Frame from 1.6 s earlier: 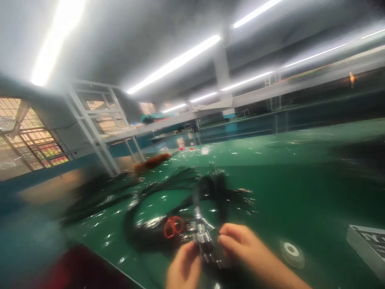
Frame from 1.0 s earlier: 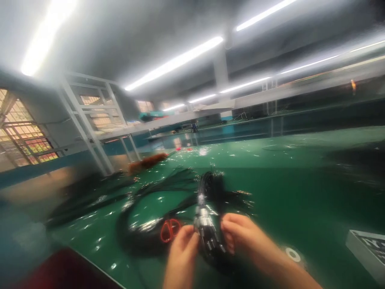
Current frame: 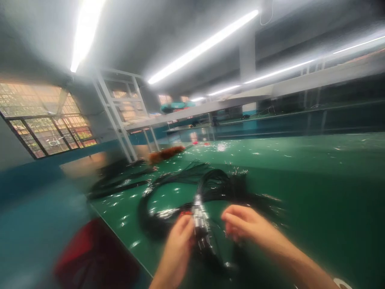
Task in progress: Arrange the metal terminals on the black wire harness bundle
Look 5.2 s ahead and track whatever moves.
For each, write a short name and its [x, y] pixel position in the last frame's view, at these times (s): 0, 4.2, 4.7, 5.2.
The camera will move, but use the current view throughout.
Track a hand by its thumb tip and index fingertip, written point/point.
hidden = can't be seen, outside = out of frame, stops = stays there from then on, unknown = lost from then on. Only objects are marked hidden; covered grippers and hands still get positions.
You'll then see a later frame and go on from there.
black wire harness bundle with metal terminals: [203, 221] [251, 224] [233, 227] [203, 231]
right hand: [224, 218]/[225, 227] [258, 233]/[252, 237] [230, 219]/[229, 232] [224, 265]/[226, 273]

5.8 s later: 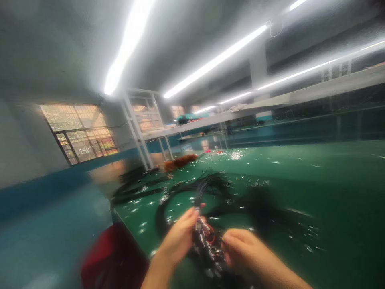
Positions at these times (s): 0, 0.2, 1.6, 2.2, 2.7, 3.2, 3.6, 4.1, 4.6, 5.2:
black wire harness bundle with metal terminals: [205, 234] [211, 236] [233, 196] [236, 187] [241, 185] [240, 190] [241, 195] [241, 193] [244, 197] [242, 197]
left hand: [198, 212]/[205, 205] [208, 218]/[214, 212] [232, 205]/[237, 198] [236, 184]/[240, 185] [241, 190]/[245, 183] [247, 205]/[243, 188] [247, 201]/[245, 193] [242, 195]/[242, 192] [244, 203]/[246, 196] [239, 207]/[240, 199]
right hand: [221, 235]/[224, 250] [222, 223]/[216, 240] [239, 185]/[242, 194] [243, 179]/[241, 182] [248, 176]/[249, 181] [243, 182]/[246, 191] [248, 192]/[249, 197] [256, 201]/[249, 202] [247, 213]/[249, 217] [251, 213]/[249, 212]

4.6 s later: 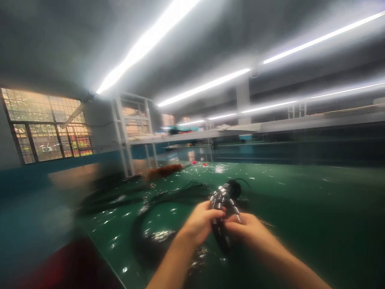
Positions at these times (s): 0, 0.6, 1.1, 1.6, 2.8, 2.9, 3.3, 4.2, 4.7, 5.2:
black wire harness bundle with metal terminals: [224, 209] [221, 209] [220, 208] [220, 211] [218, 211] [217, 210] [220, 216] [223, 220] [225, 221] [228, 225]
left hand: [223, 214]/[225, 208] [218, 218]/[220, 210] [216, 220]/[220, 212] [217, 222]/[221, 210] [215, 218]/[219, 214] [215, 218]/[219, 213] [213, 220]/[217, 215] [220, 226]/[223, 220] [220, 231]/[226, 219] [223, 232]/[229, 220]
right hand: [225, 225]/[227, 229] [229, 225]/[227, 224] [228, 220]/[227, 224] [222, 214]/[222, 221] [219, 209]/[217, 218] [219, 207]/[214, 214] [222, 218]/[221, 218] [225, 217]/[224, 220] [223, 218]/[223, 222] [223, 227]/[224, 229]

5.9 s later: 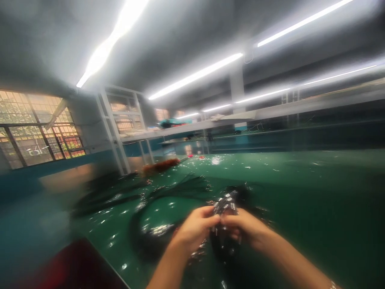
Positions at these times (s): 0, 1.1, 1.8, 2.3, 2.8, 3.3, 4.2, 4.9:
left hand: [223, 218]/[229, 211] [219, 226]/[222, 212] [218, 220]/[220, 211] [221, 227]/[222, 213] [222, 227]/[222, 214] [224, 234]/[225, 216] [219, 222]/[221, 217] [224, 230]/[224, 218]
right hand: [222, 221]/[219, 218] [220, 211]/[222, 217] [225, 216]/[229, 223] [222, 217]/[224, 222] [222, 218]/[226, 224] [223, 219]/[231, 228] [232, 221]/[234, 230] [226, 213]/[233, 231]

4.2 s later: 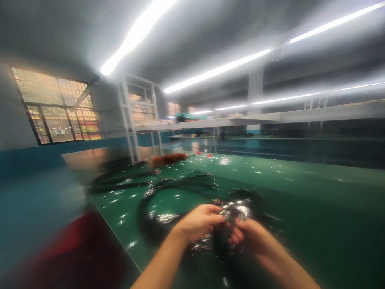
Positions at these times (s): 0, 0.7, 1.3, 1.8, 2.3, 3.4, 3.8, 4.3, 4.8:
black wire harness bundle with metal terminals: [233, 220] [233, 222] [235, 221] [238, 226] [239, 226] [238, 228] [241, 230] [243, 234] [243, 234]
left hand: [226, 219]/[228, 215] [230, 227]/[230, 216] [229, 225]/[229, 217] [232, 223]/[229, 215] [233, 226]/[230, 216] [230, 227]/[232, 222] [233, 236]/[232, 226] [234, 238]/[234, 230] [233, 236]/[234, 227]
right hand: [239, 221]/[240, 230] [233, 211]/[239, 230] [239, 222]/[241, 229] [238, 231]/[239, 233] [243, 231]/[244, 237] [239, 221]/[233, 224] [243, 226]/[245, 239] [239, 231]/[242, 239] [243, 228]/[243, 239]

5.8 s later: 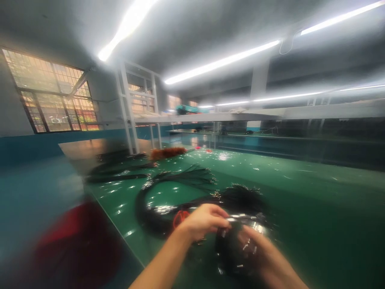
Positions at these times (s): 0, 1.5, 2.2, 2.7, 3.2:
left hand: [229, 227]/[229, 219] [231, 237]/[230, 223] [233, 234]/[231, 224] [229, 225]/[230, 223] [226, 224]/[226, 223]
right hand: [244, 227]/[236, 227] [241, 233]/[235, 228] [241, 237]/[237, 239] [243, 231]/[233, 232] [242, 237]/[241, 244]

